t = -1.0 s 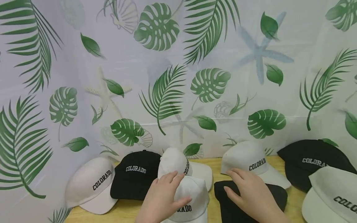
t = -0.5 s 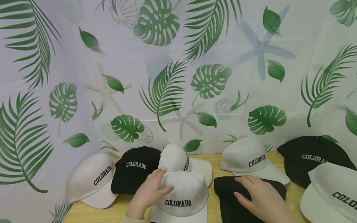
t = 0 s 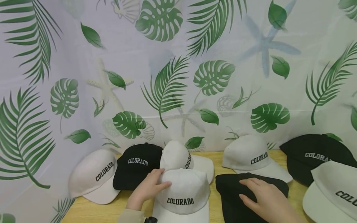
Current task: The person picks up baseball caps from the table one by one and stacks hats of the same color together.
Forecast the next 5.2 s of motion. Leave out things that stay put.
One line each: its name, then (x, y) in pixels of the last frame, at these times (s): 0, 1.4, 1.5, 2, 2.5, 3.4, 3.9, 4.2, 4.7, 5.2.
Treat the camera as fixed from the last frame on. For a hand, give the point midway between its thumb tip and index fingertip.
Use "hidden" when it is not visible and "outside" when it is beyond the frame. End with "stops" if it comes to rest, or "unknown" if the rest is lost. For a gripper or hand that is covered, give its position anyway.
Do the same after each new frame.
white COLORADO cap: (182, 196) (186, 208) (185, 208) (186, 207) (184, 211) stops
left hand: (175, 171) (170, 182) (168, 185) (169, 181) (169, 182) (168, 177) (170, 177) stops
right hand: (239, 183) (235, 187) (235, 188) (228, 188) (227, 191) (227, 190) (228, 191) (228, 191) (228, 192) (230, 189)

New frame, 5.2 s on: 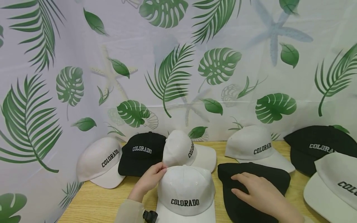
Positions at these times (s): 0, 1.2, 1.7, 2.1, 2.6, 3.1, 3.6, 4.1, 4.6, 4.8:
plain black cap: (249, 193) (254, 194) (257, 194) (260, 191) (255, 191) (254, 192) stops
left hand: (174, 166) (174, 166) (174, 166) (174, 166) (174, 166) (174, 165) (174, 165) (170, 163) (167, 155) (169, 152)
right hand: (232, 179) (272, 160) (273, 165) (277, 160) (270, 158) (264, 158) (267, 164) (263, 162) (261, 162) (258, 162)

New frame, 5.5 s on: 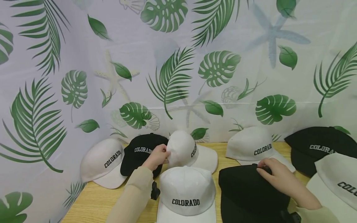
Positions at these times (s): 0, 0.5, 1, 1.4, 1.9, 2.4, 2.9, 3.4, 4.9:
white COLORADO cap: (190, 151) (185, 145) (185, 131) (188, 149) (187, 189) (188, 193) (187, 193) stops
left hand: (176, 149) (180, 130) (172, 116) (166, 123) (171, 156) (171, 165) (172, 166) (168, 174) (175, 159)
right hand: (255, 164) (256, 164) (256, 164) (255, 164) (253, 162) (251, 162) (241, 168) (216, 167) (202, 162)

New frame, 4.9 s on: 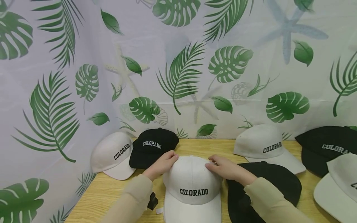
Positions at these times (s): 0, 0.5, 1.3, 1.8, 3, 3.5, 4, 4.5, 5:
left hand: (183, 154) (185, 152) (195, 154) (189, 151) (187, 158) (185, 158) (181, 160) (176, 163) (154, 162)
right hand: (210, 158) (208, 158) (209, 157) (216, 152) (217, 156) stops

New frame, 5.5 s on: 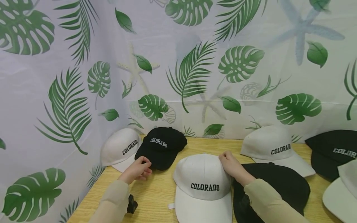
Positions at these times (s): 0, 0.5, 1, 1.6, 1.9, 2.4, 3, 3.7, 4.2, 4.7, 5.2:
black COLORADO cap: (160, 147) (161, 147) (165, 146) (172, 141) (181, 136) (201, 142) (214, 145) (242, 162) (267, 183) (271, 188) (273, 189)
left hand: (159, 159) (156, 157) (157, 153) (161, 150) (167, 149) (179, 155) (191, 164) (206, 176) (206, 174) (207, 171) (205, 170)
right hand: (223, 153) (223, 150) (227, 149) (227, 148) (224, 144) (238, 132) (246, 133) (265, 136) (280, 151) (286, 158) (283, 163)

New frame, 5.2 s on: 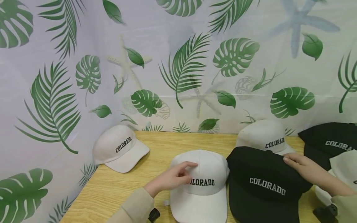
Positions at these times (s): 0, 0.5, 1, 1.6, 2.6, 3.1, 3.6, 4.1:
white COLORADO cap: (199, 184) (199, 185) (195, 183) (191, 183) (187, 181) stops
black COLORADO cap: (267, 183) (267, 184) (266, 185) (265, 185) (259, 188) stops
left hand: (200, 166) (213, 171) (211, 171) (219, 161) (251, 150) (250, 150) (247, 150) (246, 150)
right hand: (277, 157) (278, 160) (279, 161) (278, 155) (270, 155) (269, 151) (283, 164) (280, 165)

